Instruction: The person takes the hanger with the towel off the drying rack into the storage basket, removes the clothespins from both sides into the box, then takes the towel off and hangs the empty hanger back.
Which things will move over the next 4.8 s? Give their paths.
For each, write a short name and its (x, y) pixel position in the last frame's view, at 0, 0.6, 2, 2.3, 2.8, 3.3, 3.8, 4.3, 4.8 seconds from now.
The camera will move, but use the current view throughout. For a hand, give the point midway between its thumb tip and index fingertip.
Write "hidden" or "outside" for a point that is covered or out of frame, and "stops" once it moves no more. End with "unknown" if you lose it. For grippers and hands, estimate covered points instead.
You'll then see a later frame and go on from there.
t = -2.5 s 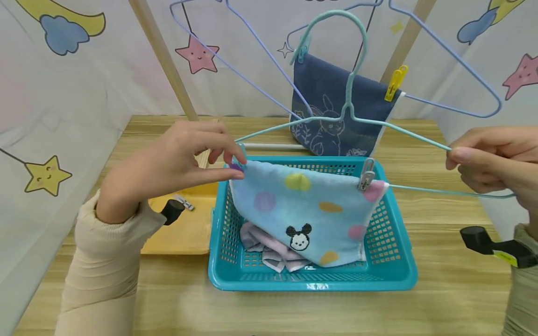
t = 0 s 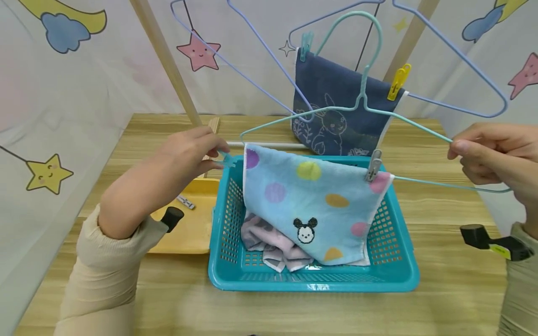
mint green hanger: (361, 105) (361, 106) (357, 110) (357, 112) (352, 114) (352, 114) (352, 112) (356, 111) (358, 111)
light blue polka-dot towel: (313, 201) (313, 200) (313, 204) (314, 208) (315, 216) (316, 215) (316, 211) (308, 203) (308, 200)
teal clothespin: (227, 162) (185, 175) hidden hidden hidden hidden hidden hidden hidden
gray clothespin: (374, 165) (373, 165) (371, 168) (371, 170) (369, 167) (368, 169) (365, 176) (325, 159) (264, 143)
left hand: (222, 163) (186, 178) (296, 164) (339, 159) (367, 166) (372, 175) (367, 171) (326, 164) (268, 148)

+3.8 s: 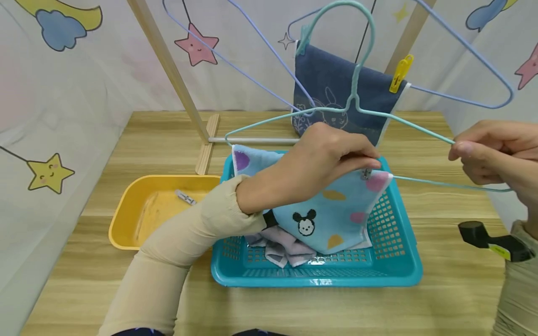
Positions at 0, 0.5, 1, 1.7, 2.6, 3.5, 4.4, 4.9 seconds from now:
mint green hanger: (353, 106) (357, 105) (359, 105) (360, 104) (361, 104) (366, 102) (366, 103) (357, 102)
light blue polka-dot towel: (318, 207) (309, 199) (309, 196) (310, 195) (311, 196) (313, 196) (316, 197) (317, 197)
gray clothespin: (367, 171) (326, 154) (264, 140) (183, 154) (213, 199) stops
left hand: (369, 166) (327, 159) (268, 145) (184, 143) (189, 150) (288, 164) (317, 168) (318, 166)
right hand: (447, 149) (450, 149) (450, 149) (451, 150) (451, 150) (461, 149) (462, 151) (445, 152)

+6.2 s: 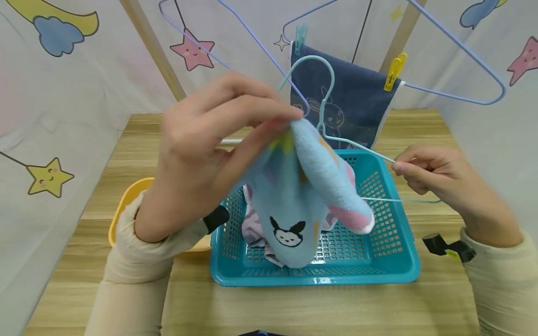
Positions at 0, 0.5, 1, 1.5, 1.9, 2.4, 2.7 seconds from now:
mint green hanger: (320, 133) (322, 133) (332, 121) (335, 117) (335, 120) (351, 124) (363, 129)
light blue polka-dot towel: (296, 191) (277, 201) (314, 201) (312, 220) stops
left hand: (286, 118) (267, 111) (315, 130) (316, 126) (290, 119) (240, 94) (180, 53)
right hand: (390, 172) (385, 173) (398, 164) (403, 162) (403, 162) (418, 169) (430, 172)

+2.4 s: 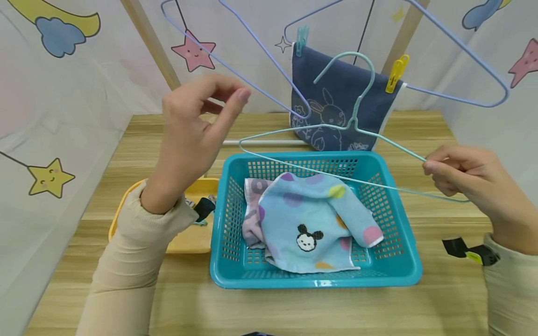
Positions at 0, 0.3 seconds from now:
mint green hanger: (352, 126) (364, 130)
left hand: (241, 95) (181, 54)
right hand: (420, 171) (432, 174)

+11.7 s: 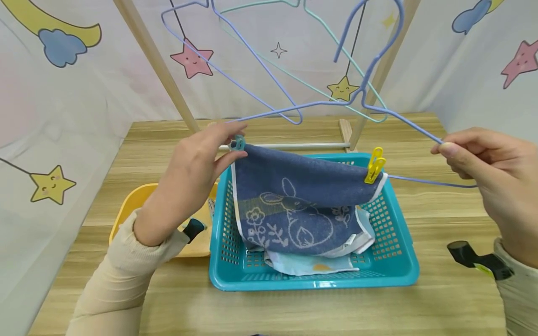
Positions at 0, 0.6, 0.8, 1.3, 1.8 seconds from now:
blue hanger: (360, 99) (350, 105) (343, 109) stops
translucent aqua clothespin: (238, 144) (239, 155) (235, 154) (198, 151) (179, 167)
left hand: (242, 146) (237, 157) (232, 157) (203, 154) (181, 162)
right hand: (432, 148) (419, 151) (415, 153) stops

